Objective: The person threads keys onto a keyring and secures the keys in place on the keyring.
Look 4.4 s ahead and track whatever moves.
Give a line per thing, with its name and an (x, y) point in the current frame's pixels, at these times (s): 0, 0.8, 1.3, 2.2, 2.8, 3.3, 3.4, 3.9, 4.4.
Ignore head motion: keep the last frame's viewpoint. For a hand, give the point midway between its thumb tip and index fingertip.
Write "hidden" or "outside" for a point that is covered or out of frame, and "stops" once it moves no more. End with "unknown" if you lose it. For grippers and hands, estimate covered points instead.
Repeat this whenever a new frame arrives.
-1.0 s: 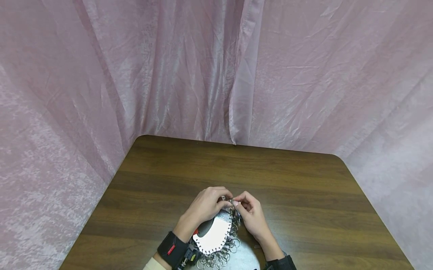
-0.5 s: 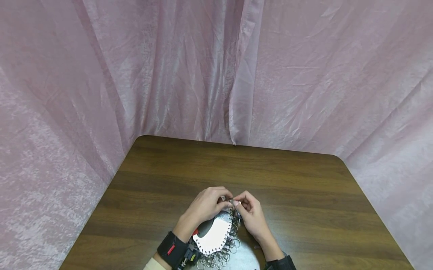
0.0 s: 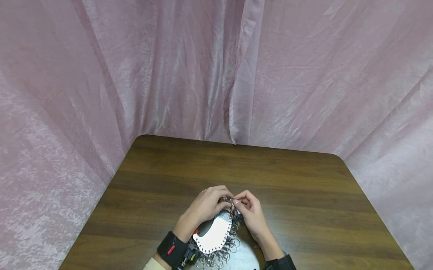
metal key organizer with rings and red handle: (216, 233) (217, 223) stops
small key with dark blue head: (239, 214) (239, 204) stops
right hand: (231, 199) (231, 190) stops

